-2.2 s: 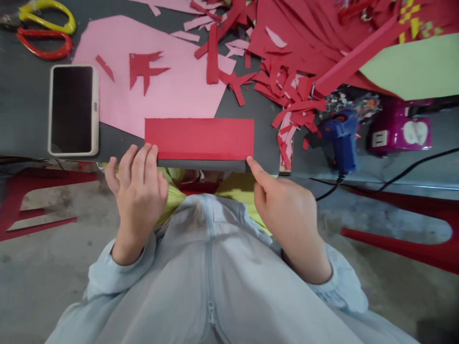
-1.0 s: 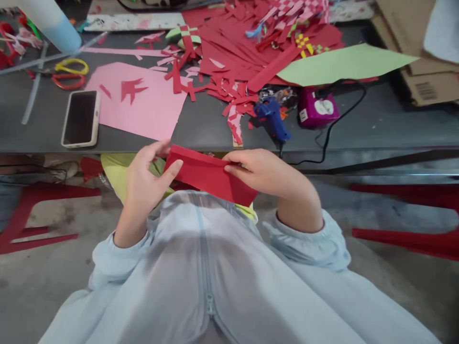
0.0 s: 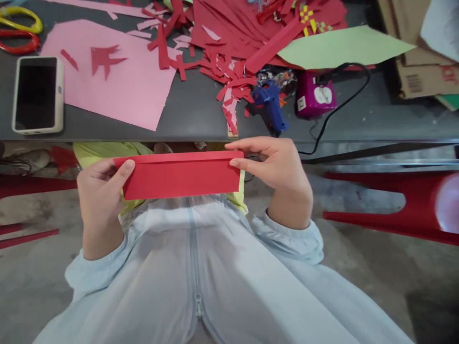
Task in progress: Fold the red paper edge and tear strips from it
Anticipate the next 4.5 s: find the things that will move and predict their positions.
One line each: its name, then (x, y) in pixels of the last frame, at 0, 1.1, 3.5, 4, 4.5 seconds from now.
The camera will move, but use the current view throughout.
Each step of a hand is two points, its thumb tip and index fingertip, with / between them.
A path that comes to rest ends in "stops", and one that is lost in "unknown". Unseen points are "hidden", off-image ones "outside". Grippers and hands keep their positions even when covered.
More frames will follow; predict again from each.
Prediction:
red rectangular paper with folded edge: (182, 175) (190, 181) (131, 143) (107, 142) (112, 145)
left hand: (133, 162)/(129, 163) (141, 180)/(135, 168) unknown
right hand: (227, 161)/(224, 150) (234, 163)/(234, 153) (181, 162)/(191, 166) (186, 170)/(195, 175) (196, 169)/(195, 163)

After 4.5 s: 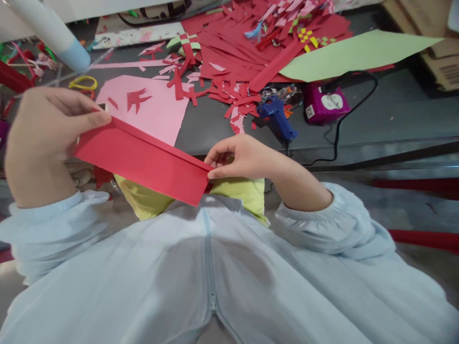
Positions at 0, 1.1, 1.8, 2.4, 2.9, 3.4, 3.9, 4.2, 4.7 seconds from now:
red rectangular paper with folded edge: (143, 161) (201, 179) (202, 175) (195, 164) (184, 145) (181, 146) stops
left hand: (115, 120)/(101, 118) (156, 180)/(153, 166) (157, 182)/(153, 172) (152, 165)/(143, 150) (147, 151)/(141, 138) (150, 155)/(158, 147) (153, 160)/(157, 139) (153, 159)/(157, 138) (158, 162)/(156, 134)
right hand: (207, 177)/(207, 172) (235, 162)/(236, 155) (244, 160)/(249, 151) (242, 146)/(240, 143) (215, 122)/(213, 127) (208, 127)/(204, 130) (210, 129)/(201, 132) stops

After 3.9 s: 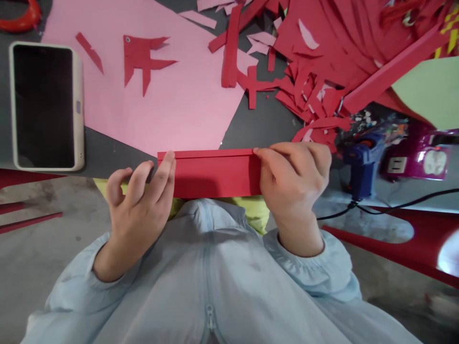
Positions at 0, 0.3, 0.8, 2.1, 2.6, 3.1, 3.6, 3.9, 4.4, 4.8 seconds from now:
left hand: (169, 185)/(182, 158) (169, 184)/(184, 158) (174, 188)/(184, 151) (170, 180)/(194, 154) (196, 199)/(197, 172) (169, 184)/(183, 160) (166, 168)/(184, 160) (167, 168)/(186, 162) (168, 169)/(182, 165) (173, 177)/(184, 160)
right hand: (270, 157)/(251, 154) (267, 159)/(250, 153) (267, 159)/(249, 152) (268, 158)/(252, 153) (248, 155)/(236, 153) (241, 156)/(231, 155) (241, 157)/(229, 157) (242, 159)/(228, 160) (243, 158)/(229, 157) (242, 158)/(226, 155)

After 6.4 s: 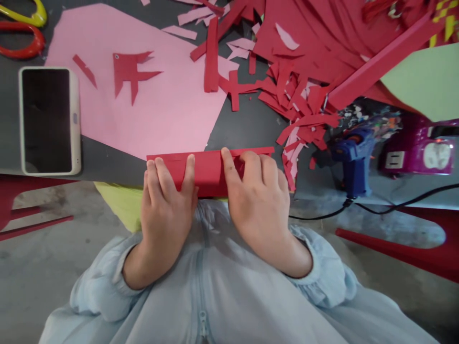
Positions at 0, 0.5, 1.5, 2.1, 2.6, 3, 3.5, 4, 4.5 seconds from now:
left hand: (192, 186)/(192, 157) (205, 197)/(191, 169) (188, 191)/(160, 160) (214, 182)/(219, 153) (217, 178)/(223, 151) (215, 178)/(229, 149) (215, 174)/(234, 146) (217, 174)/(237, 147) (219, 173)/(235, 148)
right hand: (238, 174)/(226, 150) (235, 175)/(225, 153) (236, 177)/(225, 154) (252, 161)/(238, 146) (257, 151)/(244, 155) (256, 149)/(245, 157) (252, 167)/(244, 153) (257, 171)/(241, 147) (256, 172)/(240, 145)

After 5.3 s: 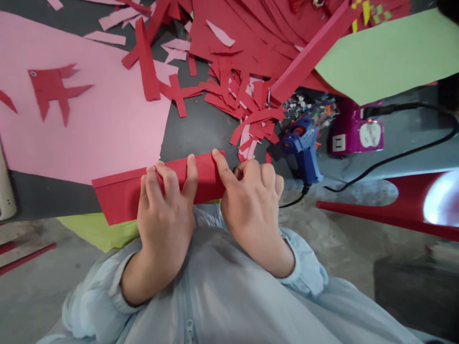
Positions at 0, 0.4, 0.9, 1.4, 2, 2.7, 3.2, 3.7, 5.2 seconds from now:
red rectangular paper with folded edge: (162, 186) (163, 187) (170, 192) (170, 201) (179, 202) (176, 206) (191, 236) (212, 247) (153, 292)
left hand: (177, 189)/(194, 159) (178, 189)/(197, 158) (171, 201)/(179, 177) (179, 230)/(181, 221) (164, 226)/(176, 230) (164, 227)/(176, 230) (182, 249)/(185, 245) (170, 250)/(165, 232) (68, 337)/outside
right hand: (236, 182)/(214, 155) (240, 181)/(223, 152) (241, 167)/(225, 151) (225, 201)/(214, 183) (226, 203)/(215, 187) (228, 212)/(216, 196) (182, 243)/(180, 225) (198, 230)/(201, 236) (241, 240)/(245, 245)

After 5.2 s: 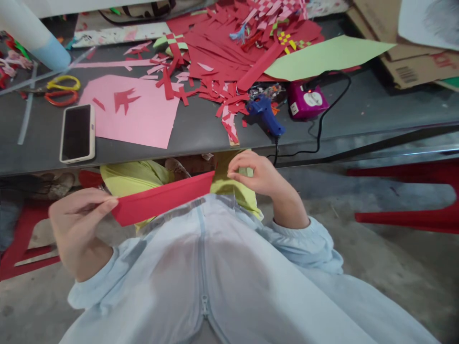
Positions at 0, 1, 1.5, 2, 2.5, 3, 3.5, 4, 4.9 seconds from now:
red rectangular paper with folded edge: (164, 199) (193, 199) (172, 203) (179, 177) (191, 191) (175, 195) (176, 181) (212, 195) (191, 180)
left hand: (116, 198)/(113, 201) (183, 199)/(186, 203) unknown
right hand: (227, 175)/(232, 181) (198, 194)/(198, 199) (221, 185)/(224, 190) (206, 179)/(201, 177) (198, 184)/(195, 188) (227, 175)/(227, 180) (222, 178)/(221, 181) (219, 167)/(218, 190) (202, 177)/(212, 181)

